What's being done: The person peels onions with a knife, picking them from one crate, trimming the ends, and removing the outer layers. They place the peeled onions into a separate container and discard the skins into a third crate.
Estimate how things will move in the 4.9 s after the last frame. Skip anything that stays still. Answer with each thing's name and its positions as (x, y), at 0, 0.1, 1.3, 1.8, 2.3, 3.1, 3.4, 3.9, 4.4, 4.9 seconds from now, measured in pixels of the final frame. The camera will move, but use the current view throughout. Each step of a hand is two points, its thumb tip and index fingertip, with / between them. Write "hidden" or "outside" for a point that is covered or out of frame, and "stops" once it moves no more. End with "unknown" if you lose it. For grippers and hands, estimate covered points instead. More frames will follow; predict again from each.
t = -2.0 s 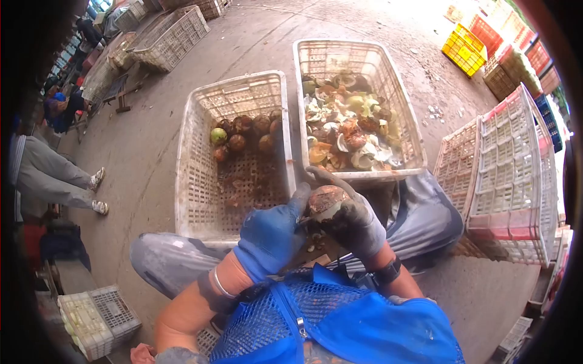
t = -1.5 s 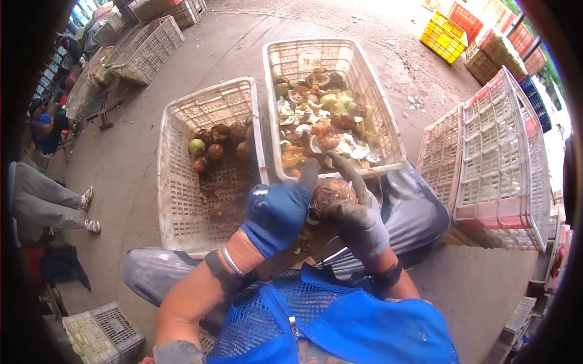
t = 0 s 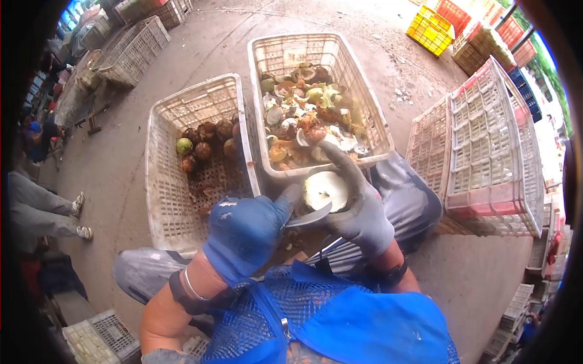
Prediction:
curved peeling knife: (306, 218) (305, 218) (301, 182) (289, 203) (282, 215) (274, 194) (281, 194) (292, 194) (285, 201) (283, 181)
large onion: (325, 192) (324, 193) (328, 174) (323, 196) (305, 212) (312, 201) (318, 193) (324, 199) (338, 182) (316, 192)
left hand: (277, 220)/(297, 185) (278, 222)/(297, 186) (303, 200)/(309, 186) (267, 215)/(285, 181) (273, 205)/(284, 176) (283, 215)/(289, 186) (285, 216)/(287, 196) (293, 216)/(296, 189) (275, 215)/(279, 192) (279, 179)/(280, 150)
right hand: (314, 212)/(327, 144) (312, 211)/(326, 146) (324, 194)/(338, 140) (343, 185)/(316, 161) (318, 200)/(289, 188) (320, 202)/(303, 169) (330, 185)/(312, 157) (330, 177)/(315, 170) (348, 161)/(335, 164) (329, 185)/(311, 172)

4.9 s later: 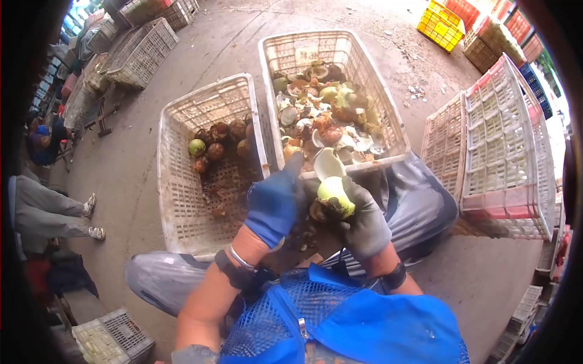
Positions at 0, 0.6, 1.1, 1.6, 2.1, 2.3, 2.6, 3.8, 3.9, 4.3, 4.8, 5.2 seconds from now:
curved peeling knife: (299, 185) (319, 160) (276, 160) (282, 167) (262, 163) (266, 166) (262, 172) (285, 217) (295, 226) (294, 218) (295, 220) (269, 206)
large onion: (334, 197) (340, 183) (335, 183) (307, 190) (295, 186) (290, 190) (288, 195) (323, 202) (323, 200) (330, 211) (321, 217) (498, 119)
left hand: (295, 183)/(296, 153) (325, 192)/(325, 182) (304, 197)/(307, 188) (302, 188)/(305, 181) (294, 188)/(290, 170) (294, 194)/(284, 172) (294, 196)/(283, 178) (263, 223)/(268, 190) (269, 231)/(278, 195) (277, 228)/(284, 190) (268, 221)/(284, 190) (273, 227)/(276, 207)
right hand: (347, 190)/(329, 177) (350, 168)/(337, 165) (344, 164)/(326, 162) (309, 202)/(310, 148) (293, 216)/(308, 162) (303, 210)/(302, 162) (316, 199)/(305, 164) (326, 231)/(320, 145) (324, 229)/(321, 145) (323, 232)/(327, 152) (319, 237)/(317, 163) (516, 148)/(491, 108)

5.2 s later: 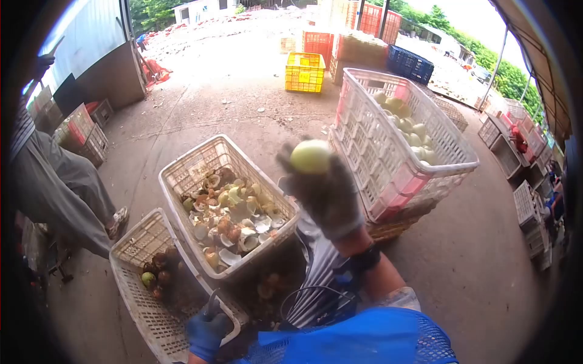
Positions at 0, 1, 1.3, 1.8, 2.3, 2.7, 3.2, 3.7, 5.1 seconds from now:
curved peeling knife: (211, 302) (92, 344) (92, 356) (98, 348) (138, 308) (197, 295) (214, 276) (214, 281) hidden
pale green onion: (148, 279) (148, 279) (148, 279) (148, 292) (146, 301) (195, 288) (268, 247) (231, 267) (238, 280)
left hand: (222, 315)/(218, 301) (109, 345)/(104, 333) (100, 348)/(104, 343) (103, 334)/(103, 331) (152, 319)/(143, 304) (189, 311)/(166, 283) (209, 277)/(202, 257) (212, 288)/(206, 261) (230, 301)/(224, 275)
right hand: (336, 164)/(305, 151) (95, 231)/(96, 233) (140, 276)/(142, 270) (144, 296)/(146, 287) (144, 317)/(137, 282) (195, 308)/(175, 260) (251, 256)/(254, 217) (229, 287)/(220, 243) (240, 282)/(223, 262)

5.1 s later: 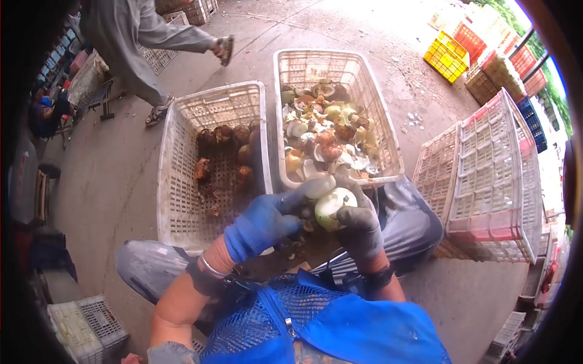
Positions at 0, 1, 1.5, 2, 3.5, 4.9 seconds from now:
curved peeling knife: hidden (291, 166) (336, 180) (337, 200) (316, 183) (313, 121)
pale green onion: (334, 208) (335, 199) (383, 182) (367, 186) (331, 225) (346, 195)
left hand: (305, 225)/(312, 191) (315, 202)/(321, 199) (324, 175)/(323, 155) (328, 207)/(338, 185) (314, 210)/(316, 205) (328, 153)/(336, 160)
right hand: (343, 215)/(325, 178) (323, 214)/(339, 162) (398, 188)/(380, 155) (385, 192)/(367, 158) (344, 201)/(312, 197) (379, 197)/(338, 173)

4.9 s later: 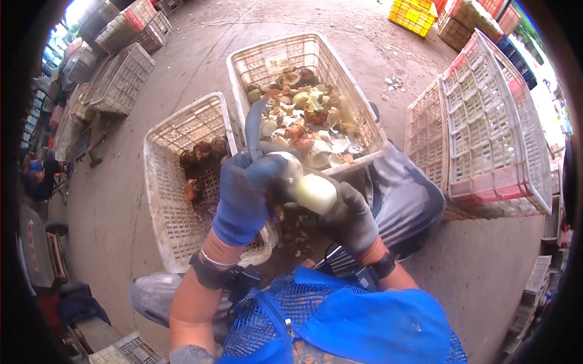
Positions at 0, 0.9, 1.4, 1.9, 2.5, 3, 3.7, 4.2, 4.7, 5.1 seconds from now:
curved peeling knife: (253, 127) (318, 197) (297, 190) hidden hidden hidden (250, 176) (130, 220) (98, 263) (97, 257)
pale green onion: (315, 193) (337, 184) (320, 188) (302, 213) (291, 219) (303, 197) (510, 92) hidden hidden hidden
reddish brown onion: (231, 184) (231, 184) (231, 184) (231, 184) (231, 184) (231, 184) (231, 184) (231, 184) (231, 184) (214, 196)
left hand: (277, 158)/(290, 161) (298, 209)/(301, 174) (295, 206)/(294, 177) (294, 197)/(298, 183) (289, 192)/(291, 182) (269, 195)/(275, 186) (249, 198)/(251, 179) (147, 226)/(146, 212) (106, 260)/(114, 245) (104, 255)/(109, 239)
right hand: (349, 189)/(304, 170) (359, 172)/(335, 149) (333, 185)/(322, 149) (305, 196)/(285, 168) (296, 188)/(268, 166) (317, 190)/(294, 171) (520, 130)/(492, 80) (249, 97)/(220, 91) (220, 187)/(224, 181) (204, 190)/(208, 188)

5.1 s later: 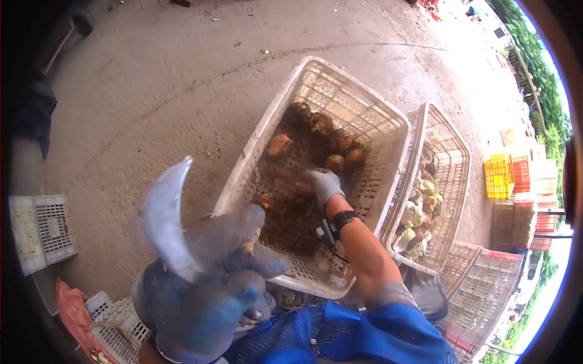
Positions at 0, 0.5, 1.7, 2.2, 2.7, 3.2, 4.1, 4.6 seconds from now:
curved peeling knife: (168, 223) (403, 284) (433, 292) (434, 294) (407, 299) (411, 304) (431, 289) (413, 290)
reddish brown onion: (307, 184) (419, 286) (447, 300) (437, 298) (420, 296) (427, 310) (425, 295) (434, 287)
left hand: (243, 269)/(231, 199) (393, 306)/(420, 269) (421, 292)/(446, 279) (423, 299)/(443, 285) (400, 295)/(424, 280) (405, 302)/(436, 287) (415, 307)/(433, 286) (403, 300)/(415, 287)
right hand: (306, 171)/(304, 169) (426, 306)/(426, 247) (447, 314)/(463, 279) (440, 313)/(445, 274) (413, 308)/(425, 281) (439, 319)/(431, 288) (417, 304)/(440, 275) (432, 296)/(446, 271)

